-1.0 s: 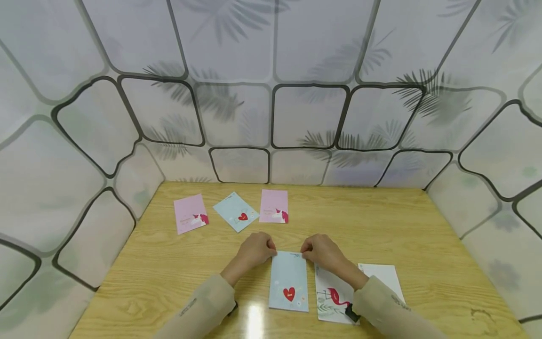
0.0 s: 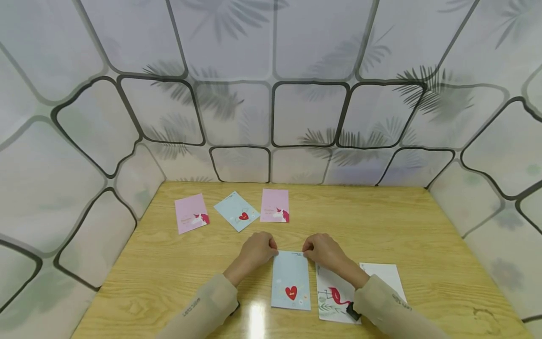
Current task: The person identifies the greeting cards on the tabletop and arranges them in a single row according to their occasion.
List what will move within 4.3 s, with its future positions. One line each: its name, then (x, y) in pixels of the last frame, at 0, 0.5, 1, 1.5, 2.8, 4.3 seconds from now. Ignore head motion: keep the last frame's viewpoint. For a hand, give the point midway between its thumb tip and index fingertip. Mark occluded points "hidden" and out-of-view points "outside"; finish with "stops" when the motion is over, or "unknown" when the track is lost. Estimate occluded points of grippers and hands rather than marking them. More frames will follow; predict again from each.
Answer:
left hand: (276, 252) (274, 249) (258, 235) (237, 215) (224, 197) (227, 201)
right hand: (303, 253) (302, 251) (300, 233) (285, 218) (246, 197) (238, 203)

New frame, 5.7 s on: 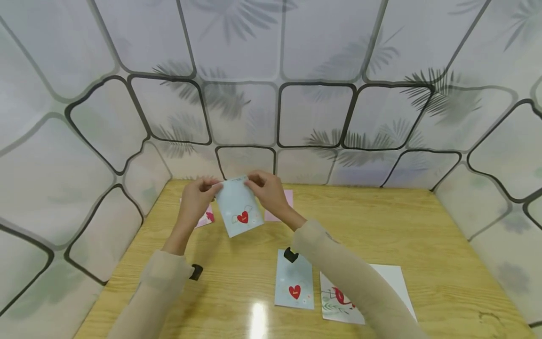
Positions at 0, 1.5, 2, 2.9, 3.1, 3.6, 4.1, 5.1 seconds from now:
light blue heart card: (240, 205) (248, 251) (249, 263) (255, 271) stops
left hand: (221, 184) (238, 220) (240, 232) (245, 243) stops
right hand: (245, 180) (265, 225) (266, 238) (271, 247) stops

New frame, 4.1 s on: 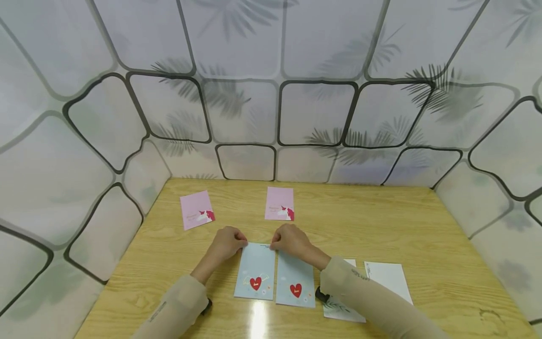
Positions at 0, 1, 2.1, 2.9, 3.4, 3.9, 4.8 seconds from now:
left hand: (246, 243) (245, 244) (242, 229) (257, 191) (264, 187) (270, 192) (271, 191)
right hand: (272, 247) (272, 246) (278, 229) (296, 191) (292, 188) (288, 192) (285, 196)

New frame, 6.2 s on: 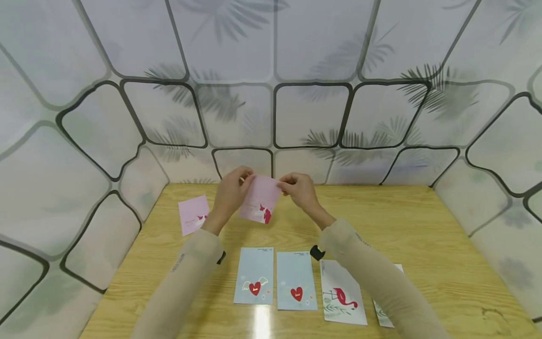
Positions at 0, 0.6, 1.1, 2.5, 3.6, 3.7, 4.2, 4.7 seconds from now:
pink unicorn card: (260, 199) (247, 209) (234, 223) (212, 260) (214, 271) stops
left hand: (254, 175) (239, 181) (226, 192) (206, 226) (204, 244) stops
right hand: (278, 184) (265, 190) (255, 201) (233, 235) (230, 245) stops

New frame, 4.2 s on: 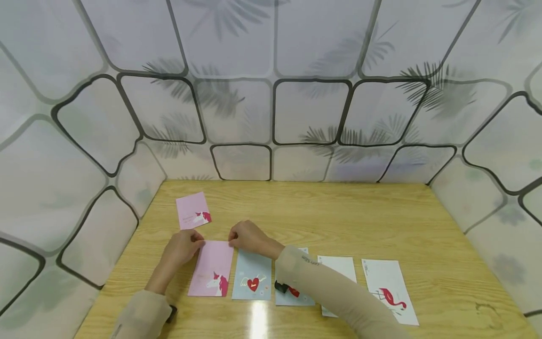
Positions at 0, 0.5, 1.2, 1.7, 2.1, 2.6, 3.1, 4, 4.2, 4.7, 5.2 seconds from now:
pink unicorn card: (193, 211) (193, 211) (193, 211) (193, 211) (193, 211) (193, 211) (193, 211) (190, 205) (190, 205) (190, 204) (193, 194)
left hand: (203, 243) (204, 245) (203, 245) (202, 245) (192, 237) (175, 211) (172, 198) (181, 207) (179, 208) (179, 208) (183, 188)
right hand: (229, 243) (230, 244) (231, 244) (230, 244) (228, 229) (224, 210) (212, 197) (203, 208) (203, 209) (204, 210) (209, 192)

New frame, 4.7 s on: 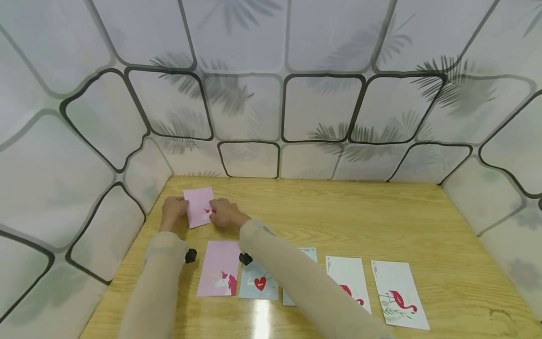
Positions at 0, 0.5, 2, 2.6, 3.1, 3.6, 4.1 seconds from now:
pink unicorn card: (199, 207) (201, 198) (174, 239) (169, 255) (168, 261) (172, 263) (176, 266)
left hand: (185, 205) (189, 185) (166, 206) (159, 222) (157, 228) (163, 233) (167, 237)
right hand: (210, 208) (215, 190) (197, 216) (191, 229) (189, 234) (193, 238) (199, 240)

